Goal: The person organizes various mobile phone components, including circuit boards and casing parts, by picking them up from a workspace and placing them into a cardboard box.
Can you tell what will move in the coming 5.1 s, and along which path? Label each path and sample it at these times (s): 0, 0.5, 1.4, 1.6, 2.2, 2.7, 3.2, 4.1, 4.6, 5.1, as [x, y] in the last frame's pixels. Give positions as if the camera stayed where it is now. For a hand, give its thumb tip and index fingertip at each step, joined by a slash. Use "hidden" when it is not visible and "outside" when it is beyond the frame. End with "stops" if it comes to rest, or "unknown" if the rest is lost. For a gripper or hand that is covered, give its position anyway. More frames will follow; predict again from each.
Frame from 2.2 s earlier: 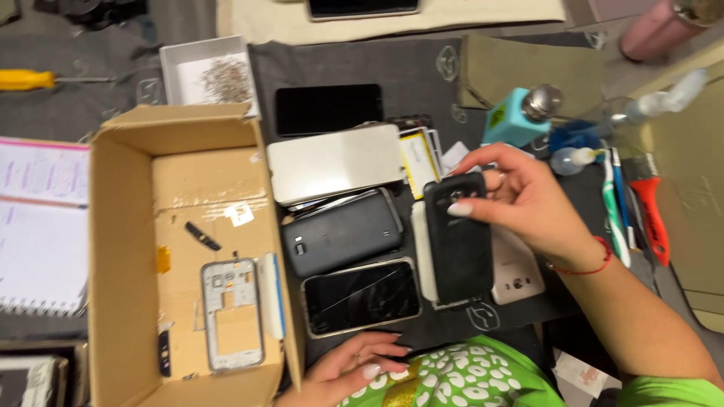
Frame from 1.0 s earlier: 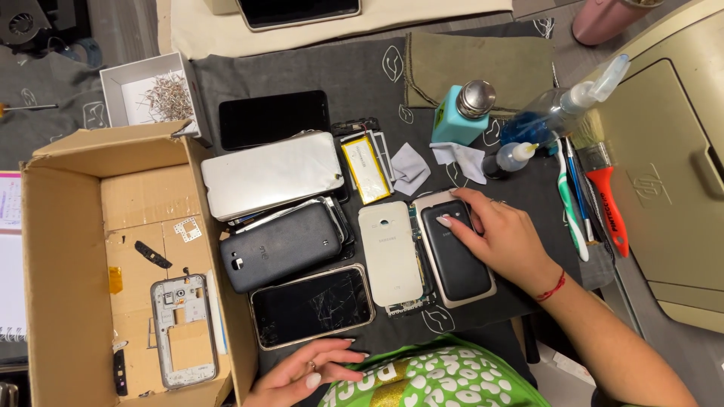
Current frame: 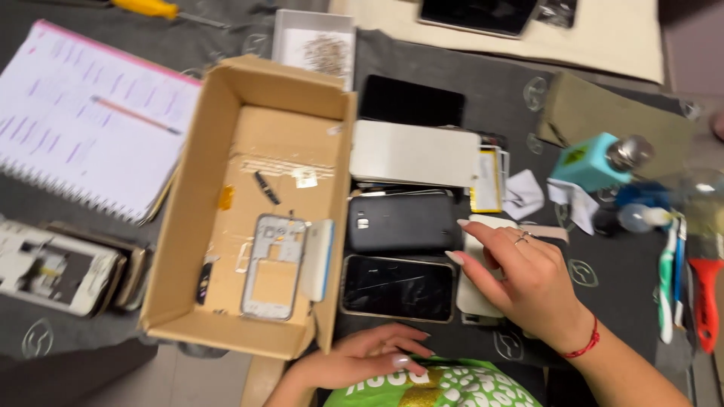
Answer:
silver phone midframe: [273, 267] [273, 267] [268, 276] [257, 279] [464, 218] [596, 261] [575, 282] [553, 284] [546, 272] [539, 259]
left hand: [402, 358]/[425, 338] [401, 366]/[421, 349] [395, 371]/[418, 349] [394, 370]/[417, 349] [393, 367]/[414, 345] [397, 359]/[420, 339] [400, 346]/[422, 333] [407, 356]/[432, 337] [405, 372]/[433, 345] [406, 376]/[428, 349]
right hand: [458, 256]/[465, 230] [280, 238]/[278, 211] [275, 263]/[279, 229] [267, 253]/[265, 239] [525, 199]/[538, 177] [656, 308]/[655, 291] [600, 309]/[612, 311] [573, 343]/[592, 313] [484, 279]/[485, 256] [309, 280]/[303, 250]

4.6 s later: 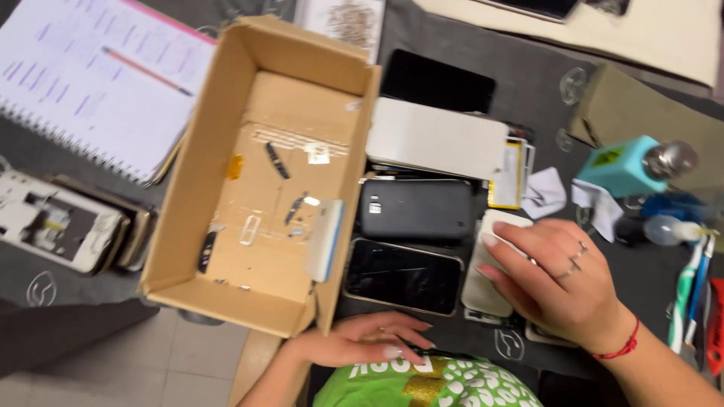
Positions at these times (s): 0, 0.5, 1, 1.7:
small white and blue phone: [325, 240] [317, 243] [339, 258] [327, 238]
left hand: [394, 351]/[426, 328] [395, 356]/[420, 331] [385, 346]/[416, 339] [382, 344]/[415, 327]
right hand: [486, 268]/[491, 244] [306, 250]/[303, 219] [330, 307]/[315, 209] [311, 288]/[302, 212]

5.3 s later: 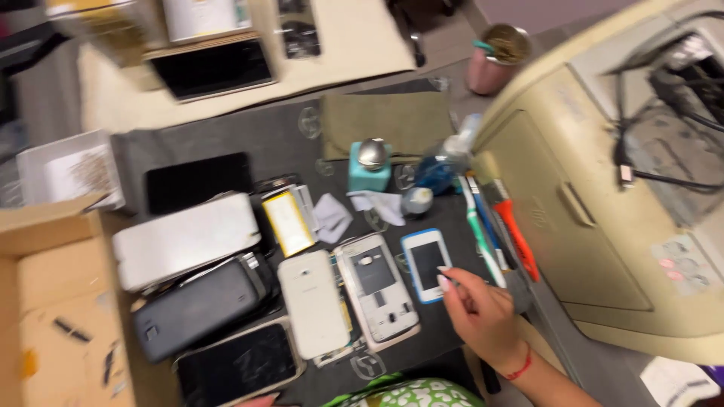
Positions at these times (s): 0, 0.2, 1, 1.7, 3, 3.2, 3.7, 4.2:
small white and blue phone: [429, 266] [420, 270] hidden hidden [398, 284] stops
right hand: [445, 285]/[443, 273] [410, 293]/[405, 283] [81, 332]/[60, 319] [129, 316]/[111, 305] [114, 309]/[106, 312] [120, 312]/[111, 310] [123, 307]/[108, 309] [101, 319]/[91, 319]

